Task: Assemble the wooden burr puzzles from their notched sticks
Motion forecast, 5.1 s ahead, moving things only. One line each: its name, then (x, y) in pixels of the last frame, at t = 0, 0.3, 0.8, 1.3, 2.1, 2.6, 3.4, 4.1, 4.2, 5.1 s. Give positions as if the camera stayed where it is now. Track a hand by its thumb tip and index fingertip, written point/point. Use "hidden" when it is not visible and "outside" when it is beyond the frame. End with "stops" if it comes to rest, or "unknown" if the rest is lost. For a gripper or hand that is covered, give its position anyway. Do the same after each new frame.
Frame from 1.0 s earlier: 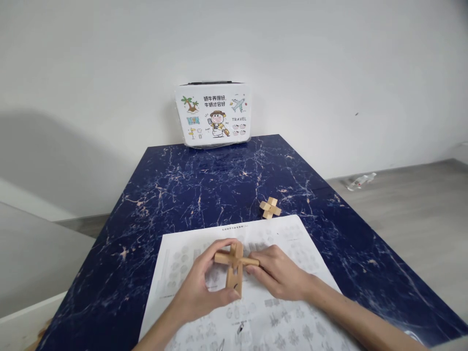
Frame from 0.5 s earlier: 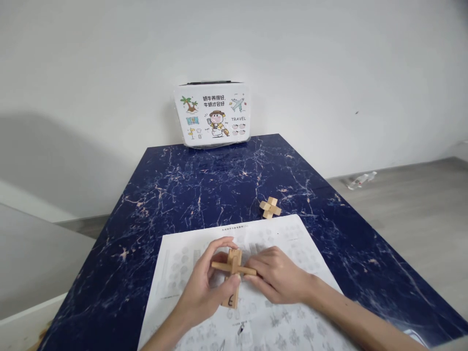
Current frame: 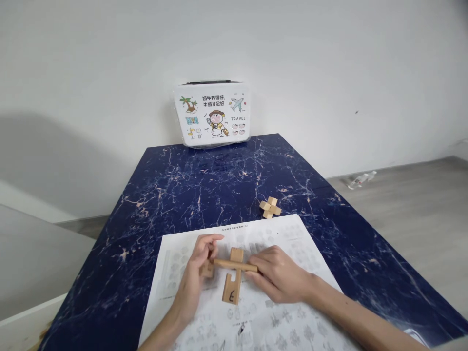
flat notched wooden slat: (209, 267) (209, 261) (208, 251) (191, 257) stops
flat notched wooden slat marked 3: (234, 276) (234, 271) (235, 273) (236, 277) (238, 260) (235, 274) (240, 279) (239, 275) (239, 276) (238, 279)
flat wooden slat with closed slot: (235, 265) (236, 261) (238, 263) (238, 265) (244, 239) (238, 254) (238, 251) (239, 245) stops
left hand: (206, 246)/(220, 242) (191, 237)/(204, 241) (204, 240)/(208, 235) (244, 317)/(232, 243) (225, 258)/(219, 237) (236, 265)/(234, 272) (242, 266)/(236, 274) (241, 262)/(236, 271) (242, 263)/(236, 270) (244, 267)/(234, 272)
right hand: (247, 273)/(257, 284) (248, 270)/(259, 281) (249, 270)/(260, 283) (250, 273)/(261, 285) (253, 249)/(259, 262) (248, 262)/(243, 253) (245, 256)/(237, 250) (246, 251)/(246, 252) stops

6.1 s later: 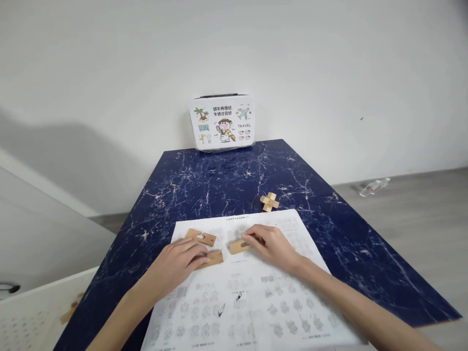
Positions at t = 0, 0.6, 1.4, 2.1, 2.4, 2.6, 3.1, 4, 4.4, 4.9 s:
flat notched wooden slat: (201, 237) (200, 240) (198, 226) (195, 213) (192, 212) (191, 211) (189, 205) (182, 202) stops
flat notched wooden slat marked 3: (209, 258) (204, 253) (225, 235) (194, 227) (190, 227) (190, 228) (191, 226) (184, 228) stops
flat wooden slat with closed slot: (242, 245) (240, 253) (223, 243) (195, 233) (191, 233) (191, 233) (189, 232) (186, 234) stops
pale notched wooden stick: (269, 202) (269, 202) (269, 202) (269, 202) (269, 202) (267, 202) (263, 205) (236, 234) (238, 238) (237, 242)
pale notched wooden stick: (271, 200) (271, 200) (271, 200) (271, 200) (271, 200) (268, 200) (264, 203) (241, 239) (237, 242) (233, 242)
pale wooden stick with narrow neck: (270, 204) (270, 204) (270, 204) (270, 204) (270, 204) (268, 203) (263, 207) (234, 241) (243, 241) (243, 245)
left hand: (209, 258)/(210, 257) (198, 258)/(197, 233) (232, 252)/(234, 225) (200, 237)/(209, 223) (197, 237)/(206, 224) (197, 238)/(206, 224) (198, 235)/(205, 218) (238, 245)/(238, 222) (238, 246)/(241, 224) (244, 259)/(242, 228)
right hand: (246, 236)/(245, 242) (242, 261)/(240, 251) (249, 242)/(235, 239) (255, 229)/(245, 230) (267, 214)/(262, 209) (270, 208)/(269, 200) (268, 206)/(266, 204) (244, 238)/(242, 226) (245, 240)/(242, 234) (246, 241)/(236, 233)

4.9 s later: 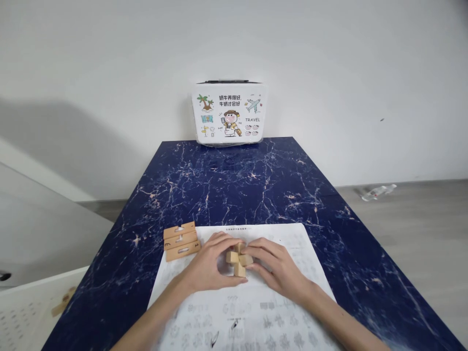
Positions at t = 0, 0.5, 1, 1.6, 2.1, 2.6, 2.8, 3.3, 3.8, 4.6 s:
pale notched wooden stick: (239, 261) (239, 266) (239, 258) (238, 258) (237, 256) (206, 236) (208, 237) (208, 230) (213, 236) (222, 245)
pale notched wooden stick: (234, 257) (233, 258) (231, 254) (230, 255) (226, 258) (234, 247) (236, 242) (235, 258) (227, 241) (230, 246)
pale wooden stick with narrow neck: (244, 260) (246, 262) (246, 257) (245, 257) (244, 259) (244, 249) (245, 247) (241, 259) (245, 241) hidden
left hand: (246, 283)/(246, 246) (244, 290)/(247, 251) (243, 280)/(245, 245) (244, 282)/(245, 244) (243, 276)/(242, 239) (209, 244)/(210, 228) (215, 248)/(215, 223) (240, 265)/(242, 241) (231, 251)/(229, 227) (234, 254)/(238, 229)
right hand: (250, 265)/(240, 255) (248, 272)/(241, 261) (248, 267)/(249, 261) (248, 263)/(247, 258) (246, 265)/(247, 263) (251, 255)/(252, 254) (251, 251)/(253, 253) (245, 258)/(253, 264) (256, 238)/(257, 244) (250, 250)/(239, 233)

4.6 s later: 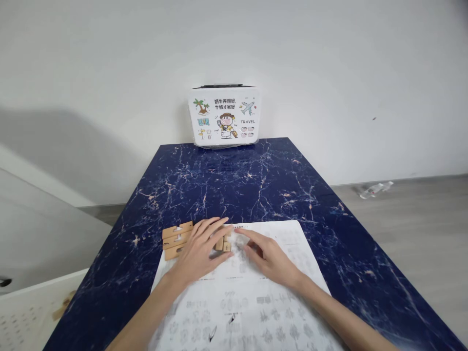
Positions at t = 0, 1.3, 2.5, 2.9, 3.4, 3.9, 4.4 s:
pale notched wooden stick: (219, 243) (196, 234) stops
pale notched wooden stick: (227, 244) (203, 234) stops
left hand: (231, 252)/(234, 227) (228, 261)/(235, 263) (228, 261)/(236, 265) (229, 261)/(236, 265) (228, 260)/(236, 265) (209, 250)/(216, 255) (177, 255)/(181, 231)
right hand: (245, 246)/(235, 231) (248, 243)/(244, 247) (250, 242)/(247, 247) stops

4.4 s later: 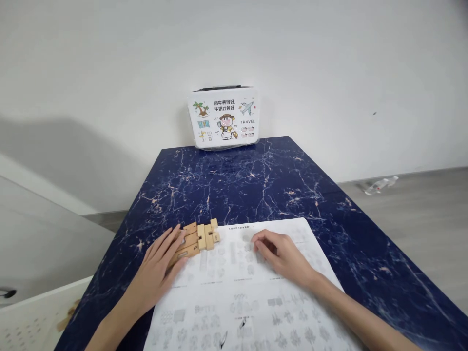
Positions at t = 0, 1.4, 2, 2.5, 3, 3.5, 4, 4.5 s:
flat notched wooden slat: (187, 230) (244, 239) (235, 239) stops
flat notched wooden slat marked 3: (188, 241) (247, 252) (241, 252) (242, 250) (242, 248) (241, 250) (244, 249) (247, 258)
flat wooden slat with closed slot: (186, 253) (251, 265) (248, 261) (250, 264) (250, 261) (252, 265) stops
left hand: (182, 257)/(186, 232) (250, 272)/(246, 242) (231, 246)/(230, 236) (228, 245)/(224, 247) (226, 244)/(227, 246) (221, 240)/(225, 243) (225, 242)/(227, 241) (225, 243)/(225, 244)
right hand: (258, 243)/(254, 249) (262, 236)/(258, 241) (253, 263)/(250, 252) (251, 274)/(252, 258) (251, 265)/(255, 264) (258, 247)/(251, 242) (255, 249)/(250, 242) (256, 257)/(258, 255)

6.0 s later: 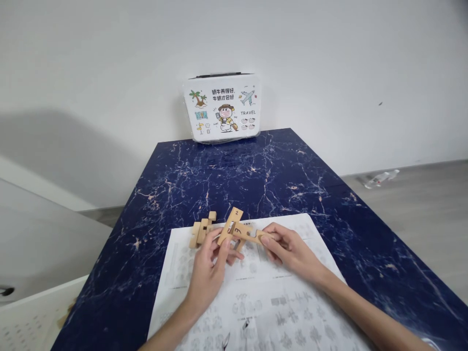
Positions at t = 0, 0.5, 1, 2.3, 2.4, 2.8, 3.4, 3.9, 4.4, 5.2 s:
flat notched wooden slat marked 3: (251, 234) (252, 236) (253, 239) (256, 245) (250, 245) (250, 244) (249, 245) (249, 246) (262, 223) (250, 239)
flat wooden slat with closed slot: (230, 227) (233, 232) (234, 234) (241, 235) (252, 243) (251, 242) (252, 247) (253, 247) (265, 228) (252, 236)
left hand: (230, 239)/(230, 230) (234, 251)/(229, 224) (234, 251)/(232, 224) (239, 256)/(243, 233) (243, 260)/(250, 238) (246, 263)/(251, 239) (245, 265)/(254, 243) (248, 266)/(256, 243) (233, 251)/(232, 240) (231, 254)/(231, 251)
right hand: (261, 236)/(264, 246) (261, 239)/(265, 248) (262, 242)/(269, 251) (258, 249)/(265, 256) (257, 253)/(263, 257) (254, 254)/(260, 256) (254, 257)/(260, 257) (253, 258)/(260, 258) (266, 233)/(270, 236) (261, 244)/(261, 245)

